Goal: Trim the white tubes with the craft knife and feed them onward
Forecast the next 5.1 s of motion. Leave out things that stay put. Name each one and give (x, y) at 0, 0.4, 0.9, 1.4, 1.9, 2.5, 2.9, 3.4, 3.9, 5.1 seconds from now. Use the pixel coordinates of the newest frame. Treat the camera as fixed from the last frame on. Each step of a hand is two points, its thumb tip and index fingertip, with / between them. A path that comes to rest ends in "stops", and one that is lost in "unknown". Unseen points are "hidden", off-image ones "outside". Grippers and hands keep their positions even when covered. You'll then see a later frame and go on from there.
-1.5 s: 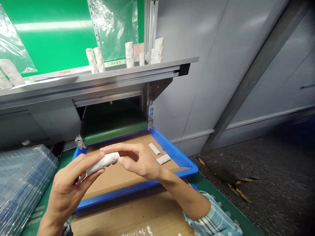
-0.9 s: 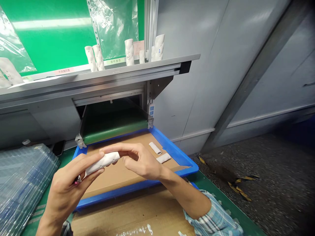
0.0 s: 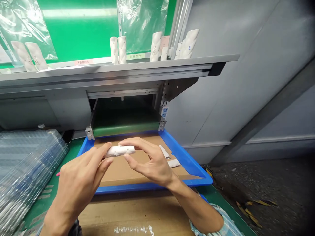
pink craft knife: (59, 174) (59, 178) (59, 176) (59, 174) (62, 171) (94, 162) (95, 163) (95, 163) (95, 162) hidden
left hand: (109, 158)/(110, 145) (113, 160)/(112, 146) (113, 158)/(112, 146) (113, 158)/(112, 147) (114, 158)/(113, 147) (114, 156)/(114, 146) (114, 156)/(113, 146) (115, 156)/(116, 145) (115, 156)/(114, 146) (109, 153)/(106, 165)
right hand: (125, 155)/(120, 145) (124, 158)/(116, 148) (124, 158)/(117, 148) (124, 158)/(117, 149) (124, 157)/(118, 148) (122, 159)/(119, 139) (122, 159)/(119, 139) (122, 158)/(119, 139) (121, 159)/(119, 139) (123, 155)/(113, 144)

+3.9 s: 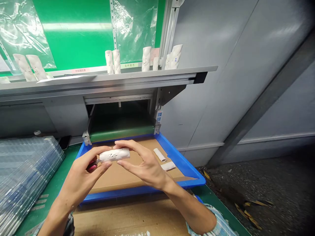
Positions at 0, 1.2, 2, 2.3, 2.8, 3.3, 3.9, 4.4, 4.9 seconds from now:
pink craft knife: (92, 167) hidden (62, 181) (63, 181) (101, 164) (101, 163) (61, 177) (62, 180) (68, 182)
white perforated tube: (114, 155) (117, 154) (113, 161) (113, 160) (114, 160) (113, 161) (112, 164) stops
left hand: (112, 160)/(111, 150) (106, 157)/(102, 169) (115, 165)/(102, 173) (113, 166)/(103, 174) (113, 166)/(110, 159) (117, 167)/(106, 162) (117, 168)/(101, 170) (114, 167)/(103, 172) (117, 168)/(107, 176)
right hand: (117, 162)/(115, 143) (119, 159)/(110, 148) (117, 162)/(107, 154) (118, 162)/(107, 153) (118, 165)/(107, 151) (111, 170)/(110, 157) (114, 171)/(102, 157) (113, 169)/(107, 156) (114, 166)/(113, 158)

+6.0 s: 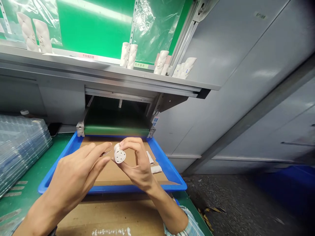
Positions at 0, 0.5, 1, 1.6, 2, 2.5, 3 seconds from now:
pink craft knife: (97, 159) (94, 158) (80, 163) (60, 171) (59, 172) (58, 174) (115, 156)
left hand: (106, 158)/(110, 148) (110, 161)/(116, 149) (109, 161)/(118, 150) (108, 162)/(117, 149) (108, 160)/(116, 149) (111, 160)/(114, 147) (112, 161)/(119, 149)
right hand: (115, 155)/(119, 149) (117, 154)/(121, 150) (117, 154)/(120, 152) (117, 155)/(120, 152) (116, 155)/(120, 152) (119, 152)/(120, 152) (122, 150)/(120, 155)

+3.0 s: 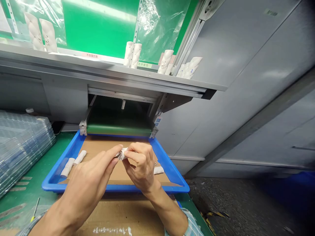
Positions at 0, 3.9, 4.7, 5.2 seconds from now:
pink craft knife: (117, 155) (94, 148) (88, 160) (93, 160)
white perforated tube: (124, 105) (121, 106) (114, 153) (117, 152)
left hand: (115, 159)/(122, 149) (90, 146)/(89, 156) (107, 159)/(113, 148) (111, 157)/(116, 145)
right hand: (125, 150)/(122, 154) (113, 106)/(115, 103) (116, 161)/(118, 146) (119, 160)/(116, 145)

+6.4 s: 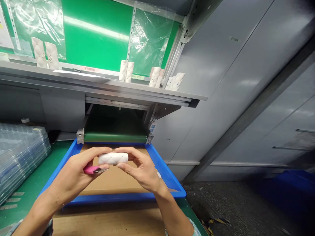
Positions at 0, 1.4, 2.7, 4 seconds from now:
pink craft knife: (92, 170) (92, 168) (98, 165) (103, 166)
left hand: (108, 162)/(109, 153) (108, 161)/(110, 152) (114, 168)/(95, 172) (113, 168)/(98, 172)
right hand: (116, 166)/(114, 152) (116, 165)/(116, 148) (114, 166)/(109, 155) (114, 167)/(108, 158)

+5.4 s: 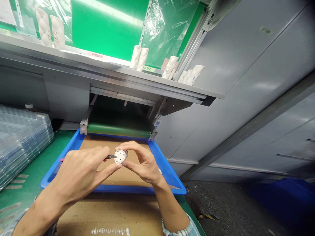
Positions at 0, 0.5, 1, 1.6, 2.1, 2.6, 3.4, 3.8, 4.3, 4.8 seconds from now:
pink craft knife: (108, 157) (110, 157) (111, 157) (114, 162) (110, 161) (116, 150) hidden hidden (99, 163) (105, 172)
white perforated tube: (121, 156) (122, 157) (123, 157) (123, 157) (120, 154) (126, 149) (122, 150) (122, 151) (120, 155) (126, 147)
left hand: (119, 161)/(103, 163) (119, 162)/(103, 165) (121, 162)/(105, 166) (121, 163)/(111, 169) (119, 160)/(113, 160) (111, 152)/(123, 139) (110, 153)/(121, 143) (108, 153)/(119, 144) (120, 159)/(125, 147) (112, 163)/(131, 160)
right hand: (120, 164)/(118, 150) (119, 161)/(121, 150) (120, 159)/(123, 151) (120, 157)/(126, 151) (116, 161)/(120, 145) (124, 154)/(124, 141) (124, 153)/(120, 143) (124, 153)/(119, 144) (120, 161)/(132, 134) (131, 144)/(117, 136)

